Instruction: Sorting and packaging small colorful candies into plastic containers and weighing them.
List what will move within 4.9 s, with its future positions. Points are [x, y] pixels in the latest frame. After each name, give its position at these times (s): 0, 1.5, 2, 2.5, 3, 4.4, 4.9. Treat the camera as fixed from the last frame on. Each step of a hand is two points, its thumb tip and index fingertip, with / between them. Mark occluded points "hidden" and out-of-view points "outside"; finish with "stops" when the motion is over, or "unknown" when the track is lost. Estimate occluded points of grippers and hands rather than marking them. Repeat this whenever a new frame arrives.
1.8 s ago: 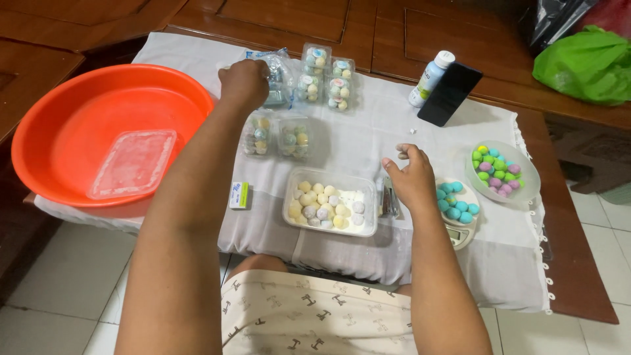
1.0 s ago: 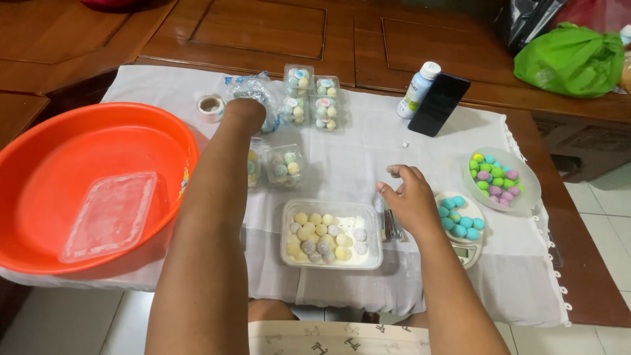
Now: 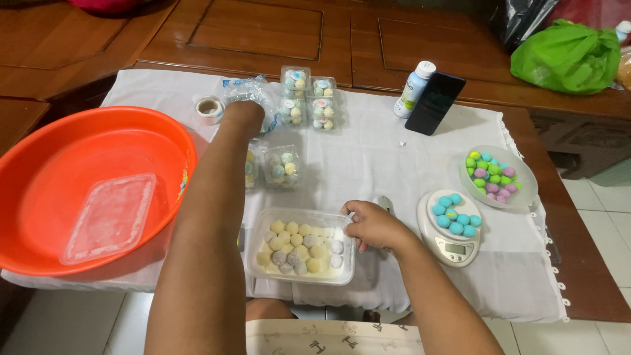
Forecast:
metal stapler: [385, 207] [389, 243] [394, 269] [398, 274] [403, 279] stops
small clear clamshell container: hidden [278, 165] [308, 194] [305, 231] [252, 216] [266, 225] [290, 221]
powdered pale purple candy ball: [336, 247] [336, 247] [336, 247] [336, 247] hidden [264, 241] [290, 240]
powdered pale yellow candy ball: hidden hidden hidden hidden hidden [319, 247] [299, 237]
left hand: [249, 120]/[252, 122] [253, 186]/[252, 181] [312, 233]/[312, 236] [278, 209]/[272, 192] [243, 213]/[251, 204] [249, 216]/[259, 206] [274, 214]/[280, 207]
right hand: [351, 231]/[345, 221] [387, 237]/[386, 211] [382, 259]/[388, 240] [329, 226]/[331, 205] [335, 249]/[338, 239] [319, 252]/[327, 244] [307, 242]/[313, 224]

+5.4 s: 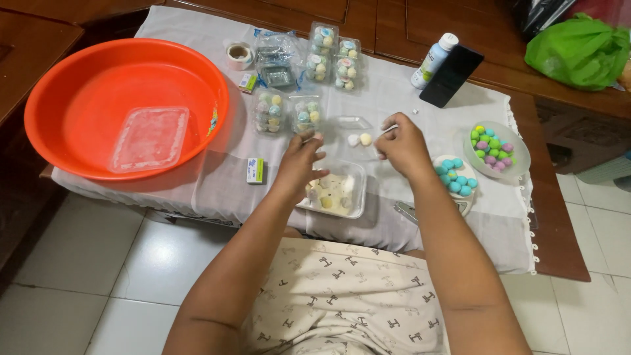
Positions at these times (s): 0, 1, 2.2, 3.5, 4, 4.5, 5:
small clear clamshell container: [356, 138] [360, 141] [373, 140] [365, 145] [359, 144] stops
small clear clamshell container: hidden hidden hidden [264, 40] [236, 151] [240, 165] [307, 170]
small clear clamshell container: hidden hidden hidden hidden [237, 154] [237, 169] [240, 171]
powdered pale purple candy ball: [353, 140] [352, 152] [360, 152] [357, 153] [351, 152] stops
powdered pale yellow candy ball: [366, 139] [364, 149] [374, 150] [369, 153] [361, 154] stops
left hand: [320, 136]/[311, 133] [282, 74]/[283, 77] [285, 68]/[285, 68] [249, 60]/[245, 56] [233, 184]/[235, 193] [240, 185]/[238, 185] [306, 185]/[299, 194]
right hand: [383, 147]/[383, 130] [375, 163]/[381, 153] [380, 168]/[383, 156] [378, 167]/[384, 155] [377, 161]/[385, 149] [375, 159]/[386, 149] [325, 170]/[334, 146]

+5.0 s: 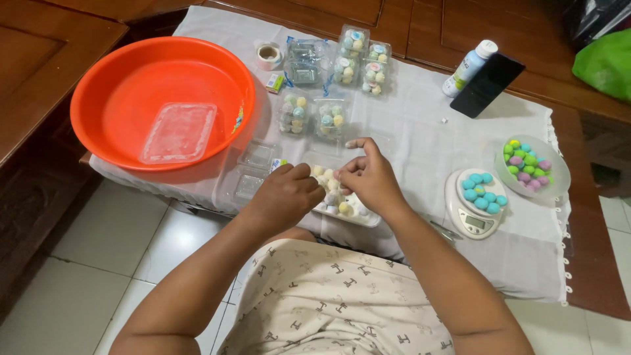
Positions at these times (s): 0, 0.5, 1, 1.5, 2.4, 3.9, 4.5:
small clear clamshell container: [320, 173] [326, 177] [302, 184] [303, 185] [318, 173] [317, 177] [318, 178]
powdered pale purple candy ball: [363, 211] [364, 205] [365, 199] [368, 198] [310, 168] [309, 176] [309, 177]
left hand: [319, 188]/[311, 197] [319, 166]/[321, 159] [291, 167]/[298, 160] [289, 168]/[297, 161] [297, 149]/[309, 143] [297, 156]/[310, 149] [298, 157]/[311, 150]
right hand: [339, 174]/[350, 150] [353, 182]/[358, 156] [371, 205]/[369, 194] [368, 206]/[365, 191] [362, 200]/[364, 194] [365, 208]/[362, 192] [365, 205]/[361, 190]

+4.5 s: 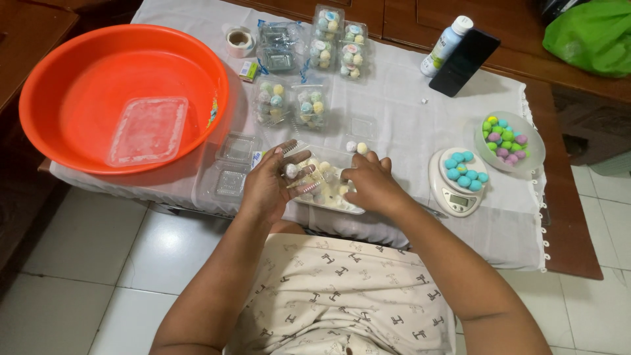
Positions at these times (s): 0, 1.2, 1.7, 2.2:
small clear clamshell container: [300, 172] [348, 139] [361, 121] [357, 121]
powdered pale purple candy ball: [291, 171] hidden [353, 127] [350, 125]
powdered pale yellow candy ball: [344, 189] [357, 146] [364, 127] [361, 127]
left hand: [278, 151]/[291, 142] [335, 134]/[329, 133] [240, 211]/[239, 187] [227, 210]/[231, 203]
right hand: [350, 196]/[346, 181] [371, 146]/[375, 125] [377, 128]/[385, 116] [371, 129]/[381, 118]

